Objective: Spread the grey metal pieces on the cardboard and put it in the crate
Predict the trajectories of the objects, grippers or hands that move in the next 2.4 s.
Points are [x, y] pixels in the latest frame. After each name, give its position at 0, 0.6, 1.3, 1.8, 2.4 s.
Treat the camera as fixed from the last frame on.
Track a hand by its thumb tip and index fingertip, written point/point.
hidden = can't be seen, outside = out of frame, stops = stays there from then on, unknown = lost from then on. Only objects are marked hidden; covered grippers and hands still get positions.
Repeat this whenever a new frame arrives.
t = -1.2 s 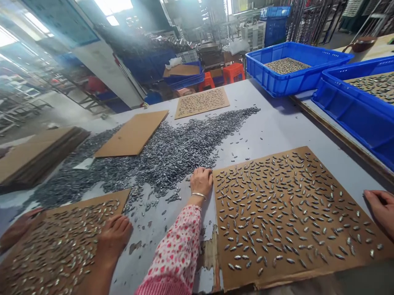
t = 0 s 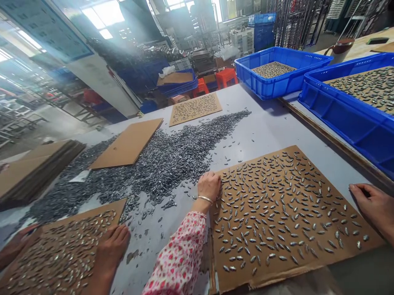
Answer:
left hand: [219, 178]/[219, 181] [222, 181]/[221, 182] [220, 175]/[221, 176] [225, 176]/[223, 177] [223, 172]/[223, 173]

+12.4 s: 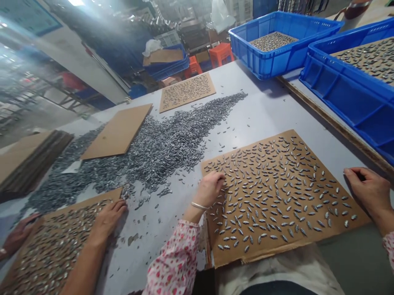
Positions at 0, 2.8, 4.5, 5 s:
left hand: [222, 180]/[225, 180] [217, 260]/[216, 251] [228, 219]/[227, 214] [192, 213]/[192, 212]

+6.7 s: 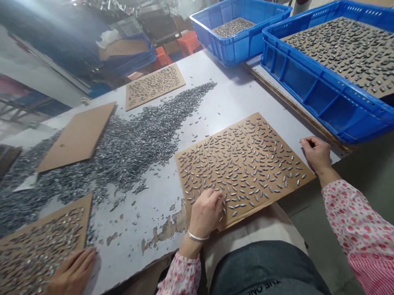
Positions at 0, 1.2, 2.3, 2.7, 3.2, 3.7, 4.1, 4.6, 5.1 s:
left hand: [223, 198]/[223, 199] [236, 182]/[234, 185] [243, 169]/[244, 170] [243, 166]/[241, 169] [241, 163]/[240, 164] [243, 162]/[240, 163] [239, 158]/[237, 160] [241, 158]/[240, 159] [230, 153]/[231, 155]

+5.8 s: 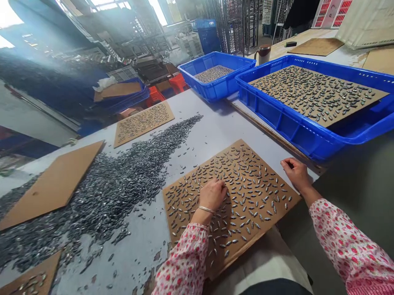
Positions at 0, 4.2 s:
cardboard sheet covered with grey metal pieces: [228, 201] [220, 98]
right hand: [282, 162]/[282, 165] [293, 97]/[292, 101]

